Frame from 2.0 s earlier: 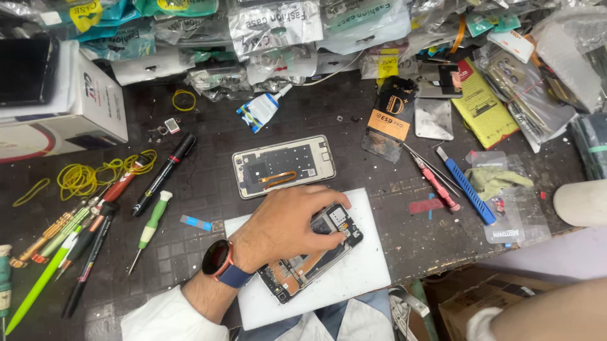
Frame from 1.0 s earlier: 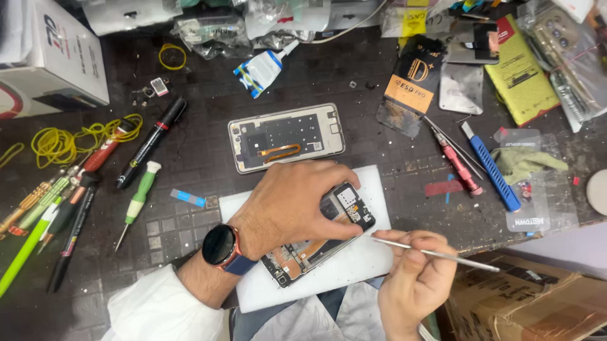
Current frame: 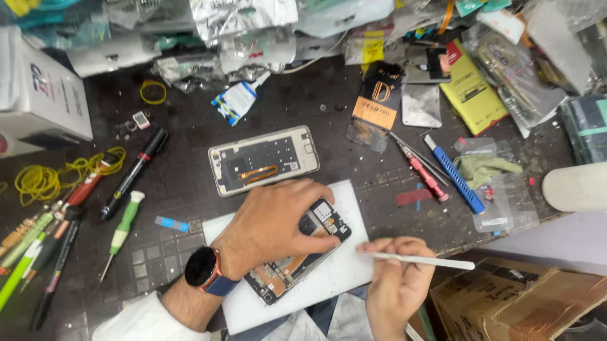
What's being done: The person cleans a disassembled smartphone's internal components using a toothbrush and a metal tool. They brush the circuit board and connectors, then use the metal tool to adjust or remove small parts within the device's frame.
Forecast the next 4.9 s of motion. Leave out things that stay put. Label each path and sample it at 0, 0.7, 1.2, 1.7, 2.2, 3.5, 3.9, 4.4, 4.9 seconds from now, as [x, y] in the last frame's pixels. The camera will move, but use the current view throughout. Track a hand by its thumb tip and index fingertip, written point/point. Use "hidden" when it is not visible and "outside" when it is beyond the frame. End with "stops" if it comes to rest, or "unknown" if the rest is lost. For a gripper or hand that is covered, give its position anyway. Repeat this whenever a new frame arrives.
disassembled white smartphone: [298, 250] [301, 255] [300, 255] [307, 257] [299, 279] [323, 271] [321, 268] [332, 280] [332, 279]
long metal tweezers: [417, 259] [427, 261] [423, 264] [419, 260] [406, 256] [440, 298] [387, 309] [388, 313] [382, 305]
left hand: [334, 243]/[325, 202] [336, 249]/[329, 206] [336, 248]/[329, 206] [326, 273]/[322, 226] [306, 317]/[304, 283] [328, 320]/[358, 260] [323, 317]/[357, 259] [336, 327]/[363, 267] [337, 328]/[358, 266]
right hand: [389, 256]/[403, 250] [409, 256]/[406, 245] [405, 253]/[402, 240] [405, 250]/[405, 246] [390, 249]/[395, 234] [428, 295]/[424, 274] [408, 306]/[392, 296] [398, 315]/[402, 298] [375, 322]/[386, 317]

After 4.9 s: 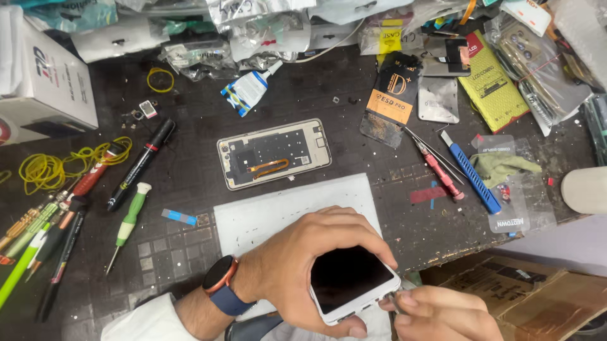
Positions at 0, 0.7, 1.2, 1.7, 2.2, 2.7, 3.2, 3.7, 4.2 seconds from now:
disassembled white smartphone: [352, 281] [349, 278] [348, 276] [349, 283] [348, 275] [349, 277] [351, 278] [328, 231] [334, 235]
long metal tweezers: [398, 308] [438, 330] [405, 317] [398, 308] [413, 314] [439, 324] [416, 318] [471, 251] [401, 192]
left hand: [356, 332]/[380, 269] [352, 320]/[374, 265] [353, 319]/[374, 264] [352, 322]/[375, 267] [354, 309]/[375, 258] [360, 299]/[378, 248] [358, 297]/[375, 250] [342, 203]/[360, 192] [350, 197]/[358, 202]
right hand: [390, 324]/[403, 320] outside/[449, 328] [424, 327]/[419, 312] [391, 319]/[400, 312] [430, 320]/[444, 309] [474, 327]/[462, 315] [445, 332]/[442, 326] [418, 256]/[414, 247] [366, 213]/[373, 194]

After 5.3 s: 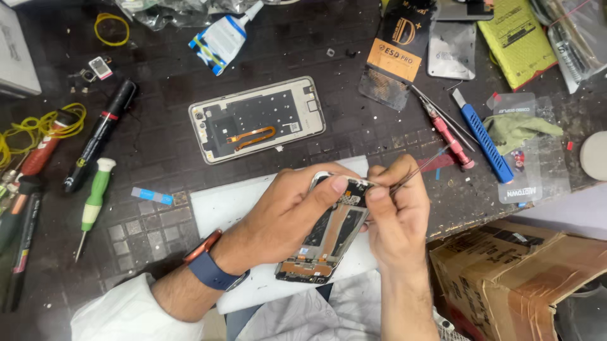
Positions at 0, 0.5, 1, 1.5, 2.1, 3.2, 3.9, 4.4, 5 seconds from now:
disassembled white smartphone: [327, 230] [327, 233] [321, 238] [325, 241] [323, 242] [379, 286] [366, 274] [365, 265] [365, 263]
long metal tweezers: [414, 173] [405, 172] [400, 175] [413, 179] [412, 178] outside [483, 330] [483, 321] [489, 314]
left hand: [344, 180]/[363, 188] [347, 187]/[363, 194] [343, 190]/[350, 197] [348, 205]/[360, 204] [348, 206]/[356, 205] outside/[393, 320] [375, 318]/[375, 303] [384, 307]/[378, 292] [379, 298]/[375, 276]
right hand: [376, 190]/[384, 186] [369, 190]/[379, 189] [360, 195]/[372, 192] [370, 207]/[381, 197] [371, 211]/[377, 198] [430, 329]/[438, 307] [390, 316]/[405, 289] [381, 309]/[401, 287] [389, 303]/[408, 274]

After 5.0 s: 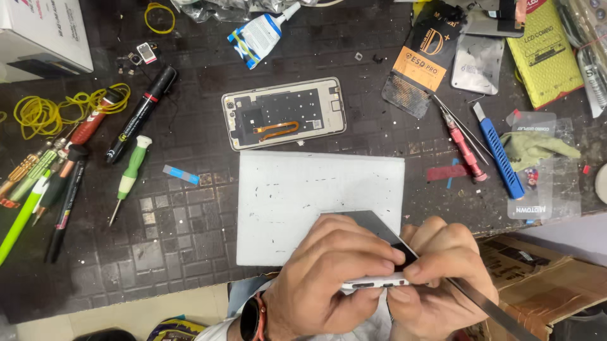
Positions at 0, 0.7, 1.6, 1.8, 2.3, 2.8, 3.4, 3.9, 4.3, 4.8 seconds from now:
disassembled white smartphone: [375, 248] [389, 237] [370, 235] [373, 234] [354, 212] [355, 204] [381, 228] [391, 239] [329, 171] [337, 170]
long metal tweezers: [488, 307] [517, 258] [462, 204] [468, 192] [449, 196] [433, 204] [480, 181] [500, 130] [457, 210] [406, 236]
left hand: [384, 281]/[383, 260] [397, 243]/[389, 228] [313, 232]/[318, 213] [316, 243]/[325, 213] [305, 217]/[314, 196] [302, 212]/[319, 190] [331, 260]/[335, 221] [370, 256]/[373, 217] [325, 199]/[313, 171] [331, 201]/[319, 178]
right hand: [393, 286]/[415, 264] [421, 243]/[450, 227] [424, 227]/[432, 200] [438, 217]/[441, 193] [420, 206]/[429, 190] [405, 211]/[417, 198] [449, 203]/[443, 184] [478, 164]/[456, 156] [436, 201]/[426, 200] [381, 214]/[390, 217]

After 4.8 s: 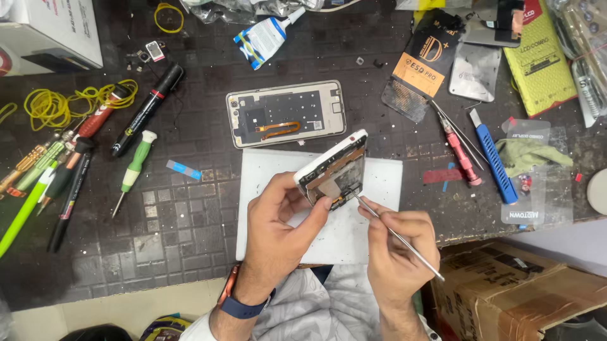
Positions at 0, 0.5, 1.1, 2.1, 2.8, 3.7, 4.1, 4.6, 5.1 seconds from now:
disassembled white smartphone: [335, 172] [338, 173] [338, 172] [328, 167] [338, 170] [342, 174] [344, 172] [347, 174] [357, 186]
long metal tweezers: [400, 239] [385, 243] [374, 247] [381, 243] [381, 255] [366, 255] [360, 257] [356, 259] [363, 257]
left hand: [328, 203]/[317, 180] [327, 204]/[316, 181] [324, 203]/[315, 179] [326, 205]/[312, 176] [327, 207]/[317, 183] [326, 206]/[316, 182] [327, 204]/[316, 179] [327, 208]/[319, 177] [328, 212]/[332, 182]
right hand: [377, 217]/[386, 220] [364, 221]/[375, 224] [355, 225]/[364, 228] [365, 223]/[377, 227] [362, 228]/[372, 235] [350, 228]/[363, 236] [348, 230]/[358, 241] [340, 235]/[353, 247] [344, 232]/[356, 242]

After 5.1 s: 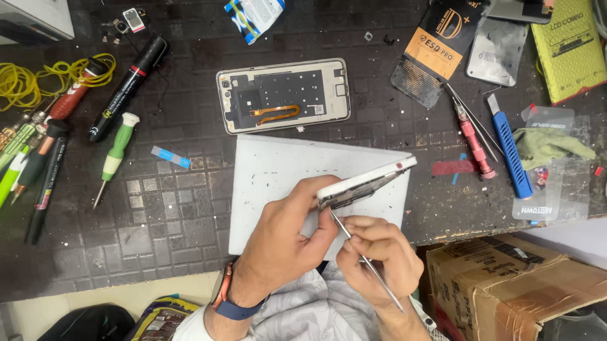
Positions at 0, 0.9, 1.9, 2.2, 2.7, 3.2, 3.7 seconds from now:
disassembled white smartphone: [363, 186] [365, 184] [352, 171] [353, 172] stops
long metal tweezers: [366, 260] [380, 261] hidden hidden hidden hidden hidden
left hand: [330, 213]/[336, 180] [330, 212]/[337, 177] [325, 211]/[324, 178] [329, 212]/[332, 169] [328, 215]/[331, 177] [328, 218]/[331, 178] [332, 217]/[331, 191]
right hand: [346, 233]/[360, 243] [357, 225]/[373, 239] [374, 236]/[367, 233] [370, 246]/[377, 235] [354, 222]/[357, 209] stops

